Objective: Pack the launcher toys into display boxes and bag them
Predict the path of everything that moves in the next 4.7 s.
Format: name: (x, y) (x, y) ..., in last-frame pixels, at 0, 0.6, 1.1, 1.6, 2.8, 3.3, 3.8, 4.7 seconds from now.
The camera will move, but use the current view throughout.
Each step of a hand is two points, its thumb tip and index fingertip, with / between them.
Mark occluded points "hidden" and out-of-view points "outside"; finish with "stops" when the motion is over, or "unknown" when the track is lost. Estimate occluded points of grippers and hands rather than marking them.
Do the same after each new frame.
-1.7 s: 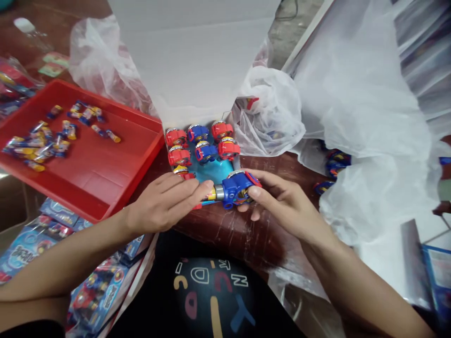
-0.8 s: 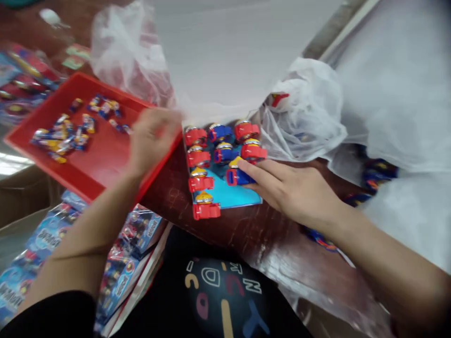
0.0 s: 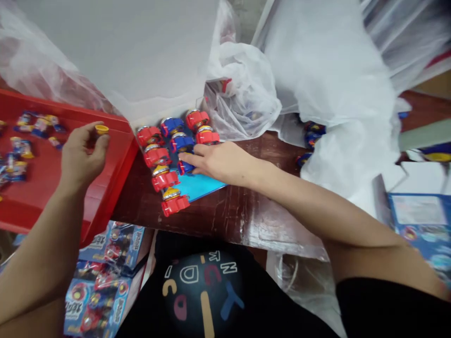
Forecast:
blue launcher toy: hidden (263, 197) (251, 231) (243, 211) (207, 185) stops
blue launcher toy: hidden hidden hidden hidden hidden hidden (277, 162) (264, 168)
candy tube with yellow cap: (99, 131) (211, 228) (216, 230) (203, 222) hidden hidden hidden hidden
candy tube with yellow cap: hidden hidden hidden hidden hidden hidden (176, 175) (216, 179)
left hand: (105, 139)/(99, 125) (213, 231)/(221, 214) (218, 237)/(224, 222) (197, 234)/(201, 204) (106, 142)/(104, 123) unknown
right hand: (195, 171)/(182, 155) (262, 207)/(259, 192) (232, 244)/(235, 224) (240, 224)/(234, 183) (230, 203)/(224, 175) (295, 163)/(303, 164) (265, 188)/(288, 150) (254, 169)/(248, 154)

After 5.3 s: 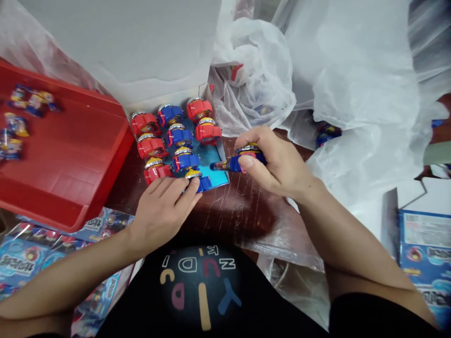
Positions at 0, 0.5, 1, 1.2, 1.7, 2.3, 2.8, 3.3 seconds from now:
blue launcher toy: (247, 160) (210, 159) (214, 153) (214, 153) (263, 155) (256, 153) (251, 152) (251, 152)
red launcher toy: (208, 131) (208, 131) (208, 131) (208, 131) (208, 131) (242, 164) (224, 181) (225, 180)
red launcher toy: (199, 109) (199, 109) (199, 109) (199, 109) (199, 109) (199, 109) (199, 109) (217, 94)
candy tube with yellow cap: (220, 166) hidden hidden hidden (252, 178) hidden hidden (240, 168)
left hand: (197, 195)/(200, 183) (191, 199)/(195, 186) (138, 161)/(132, 127) (197, 192)/(208, 173) (186, 125)/(194, 109) (191, 106)/(197, 102) (186, 106)/(190, 97) (188, 143)/(183, 112)
right hand: (236, 161)/(232, 151) (197, 160)/(202, 151) (205, 167)/(208, 145) (212, 164)/(207, 143) (255, 151)/(259, 136) (241, 172)/(238, 146) (225, 189)/(218, 159) (208, 117)/(204, 90)

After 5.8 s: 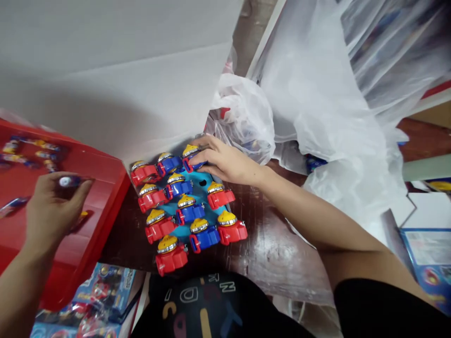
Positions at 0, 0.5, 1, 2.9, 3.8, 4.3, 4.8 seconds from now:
blue launcher toy: hidden hidden (306, 167) (213, 179) (209, 191) (209, 191) hidden
right hand: (202, 172)/(192, 167) (222, 160)/(219, 143) (299, 171)/(302, 163) (233, 184)/(217, 179) (226, 257)/(217, 199) (273, 234)/(238, 181) unknown

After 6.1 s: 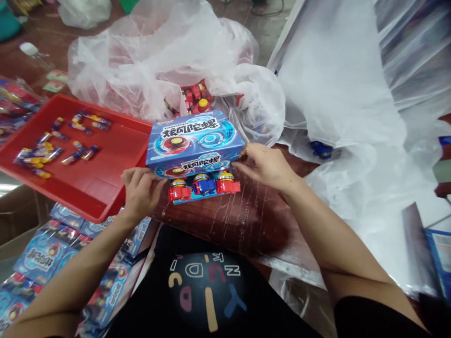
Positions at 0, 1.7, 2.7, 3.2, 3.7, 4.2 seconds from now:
blue display box with lid: (197, 155) (193, 166) stops
clear plastic bag: hidden (418, 265) hidden hidden (351, 155) hidden
right hand: (234, 164)/(240, 161) (423, 220)/(433, 231) unknown

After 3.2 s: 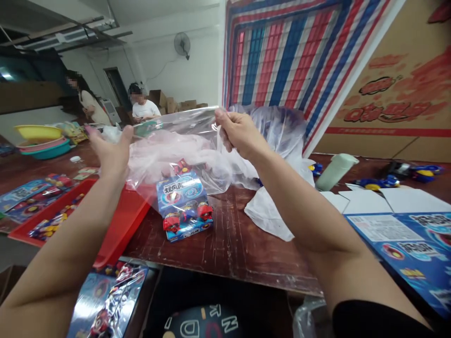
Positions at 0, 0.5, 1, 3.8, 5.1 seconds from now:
blue launcher toy: (189, 216) (189, 216) hidden (191, 213) (202, 278)
red launcher toy: (205, 211) (205, 211) hidden (207, 209) (225, 280)
blue display box with lid: (185, 204) (185, 204) (185, 204) (185, 201) (198, 244)
clear plastic bag: (173, 150) (207, 162) (205, 230) outside (209, 313)
right hand: (211, 103)/(214, 125) (191, 101)/(195, 115) (177, 223)/(174, 223) unknown

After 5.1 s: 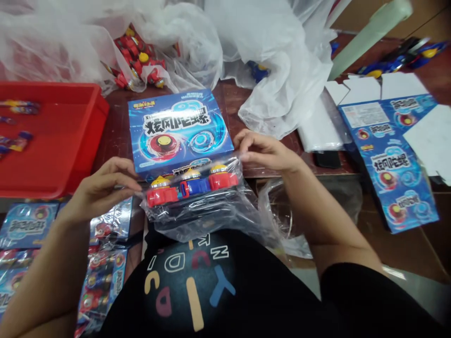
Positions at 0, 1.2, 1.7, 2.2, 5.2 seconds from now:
blue display box with lid: (183, 150) hidden hidden (200, 53) (174, 32)
clear plastic bag: (208, 208) hidden hidden (198, 66) (167, 19)

